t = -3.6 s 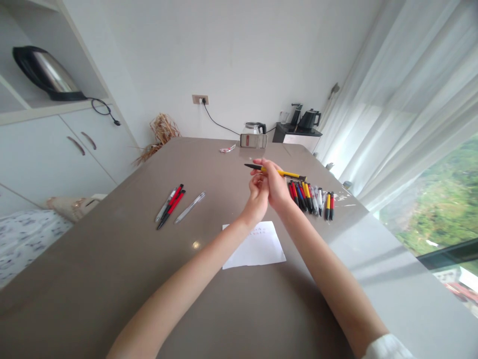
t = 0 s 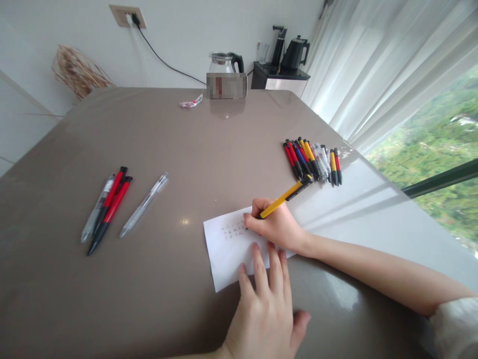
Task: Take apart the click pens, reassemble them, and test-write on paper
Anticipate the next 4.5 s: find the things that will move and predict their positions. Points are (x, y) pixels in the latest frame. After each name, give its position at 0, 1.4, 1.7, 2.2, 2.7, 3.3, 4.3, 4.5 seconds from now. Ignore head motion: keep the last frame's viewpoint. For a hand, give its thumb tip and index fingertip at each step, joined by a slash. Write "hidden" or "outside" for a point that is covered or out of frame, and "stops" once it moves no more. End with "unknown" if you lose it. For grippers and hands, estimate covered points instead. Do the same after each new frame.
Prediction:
yellow click pen with black grip: (279, 202) (281, 201) (281, 201) (281, 202) (281, 203) (282, 201) (303, 209) (265, 214)
right hand: (250, 218)/(259, 224) (251, 219)/(261, 224) (252, 219)/(261, 224) (252, 220)/(261, 225) (252, 221)/(261, 226) (254, 219)/(264, 224) (260, 194)/(258, 186) (263, 194)/(257, 178)

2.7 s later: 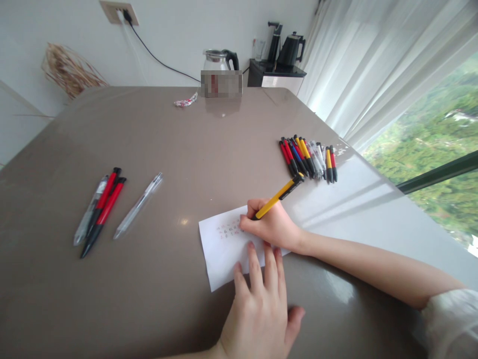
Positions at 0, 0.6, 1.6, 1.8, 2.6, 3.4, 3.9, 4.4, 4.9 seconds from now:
yellow click pen with black grip: (273, 201) (274, 200) (307, 207) (261, 213) hidden (308, 127) (319, 120) stops
red click pen barrel: (105, 214) (105, 214) (105, 214) (105, 214) (105, 214) (105, 214) (105, 214) (105, 214) (113, 192)
right hand: (247, 220)/(255, 224) (249, 218)/(258, 222) (254, 193)/(252, 185) (257, 192)/(251, 177) (274, 178)/(287, 165) (294, 183)/(286, 178) (296, 178)/(289, 176) (260, 170)/(258, 176) (257, 174)/(257, 183)

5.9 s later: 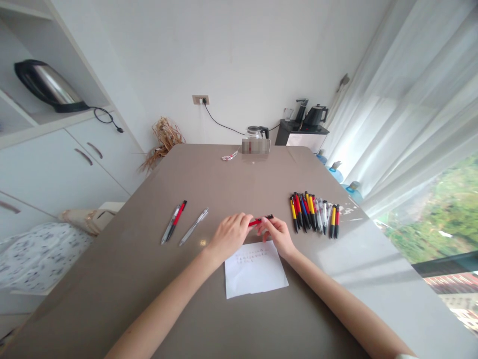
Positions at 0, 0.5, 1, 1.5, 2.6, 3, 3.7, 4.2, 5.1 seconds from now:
left hand: (250, 228)/(251, 223) (243, 225)/(244, 226) (241, 222)/(232, 232) (237, 217)/(229, 229) (234, 218)/(235, 224) (237, 219)/(237, 211) (234, 218)/(236, 221) (236, 221)/(237, 217) (237, 221)/(237, 217)
right hand: (266, 220)/(259, 224) (278, 212)/(274, 221) stops

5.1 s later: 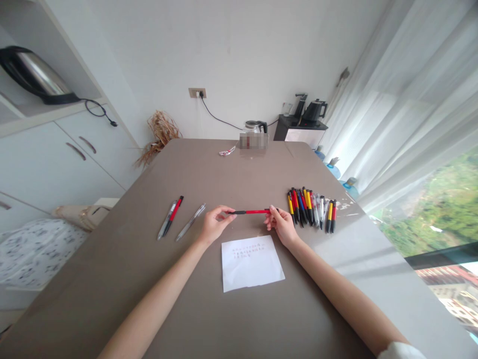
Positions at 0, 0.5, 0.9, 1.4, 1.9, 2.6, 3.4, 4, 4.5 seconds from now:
left hand: (235, 216)/(234, 212) (233, 215)/(234, 218) (234, 216)/(233, 211) (235, 217)/(234, 213) (234, 215)/(235, 218) (233, 215)/(233, 214) (231, 212)/(231, 225) (229, 211)/(229, 219) (227, 210)/(227, 207)

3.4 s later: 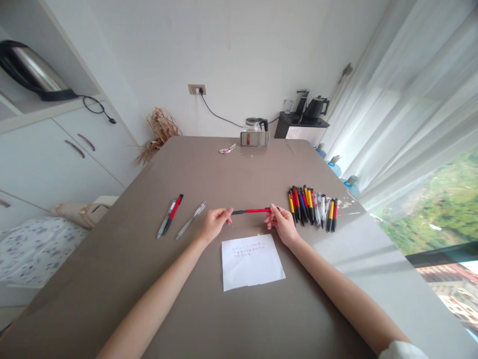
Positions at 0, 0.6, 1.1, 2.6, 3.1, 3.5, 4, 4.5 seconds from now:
red click pen barrel: (257, 210) (258, 210) (258, 209) (250, 212) (244, 219) (245, 222) (248, 218) (252, 219)
black pen grip tip: (238, 212) (236, 210) (234, 207) (232, 201) (227, 200) (230, 201) (220, 203) (225, 217)
left hand: (231, 211)/(231, 223) (229, 209)/(229, 218) (227, 208)/(227, 206) (230, 200)/(229, 196) (224, 195)/(224, 188) (228, 197)/(228, 190) (222, 200)/(219, 197) (231, 211)/(224, 210)
right hand: (274, 208)/(269, 216) (274, 207)/(269, 216) (272, 209)/(269, 217) (243, 210)/(240, 213) (240, 212)/(235, 215) (239, 213)/(232, 213) (244, 207)/(237, 211) (246, 206)/(241, 213)

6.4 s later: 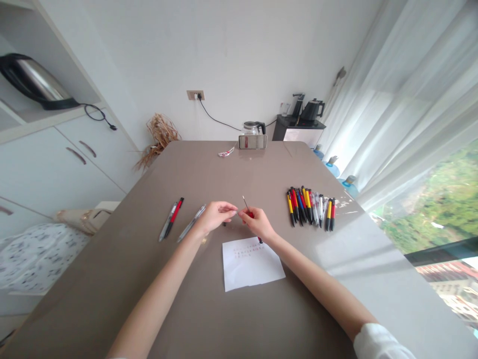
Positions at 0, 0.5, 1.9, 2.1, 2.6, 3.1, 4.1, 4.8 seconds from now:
red click pen barrel: (252, 219) (254, 219) (253, 230) (252, 231) (255, 224) (258, 226) stops
small metal pen spring: (238, 211) (231, 216) hidden (231, 219) stops
thin pen ink refill: (246, 203) (248, 203) (244, 204) (239, 205) (233, 206) (239, 214) (236, 223) (236, 223)
left hand: (237, 213)/(238, 210) (234, 214)/(234, 213) (245, 206)/(245, 206) (241, 201)/(240, 201) (232, 198)/(231, 199) (243, 206)/(238, 211) (237, 207)/(234, 206) (237, 208)/(235, 208)
right hand: (242, 213)/(241, 218) (243, 212)/(241, 217) (243, 210)/(243, 214) (241, 213)/(243, 214) (252, 208)/(251, 210) stops

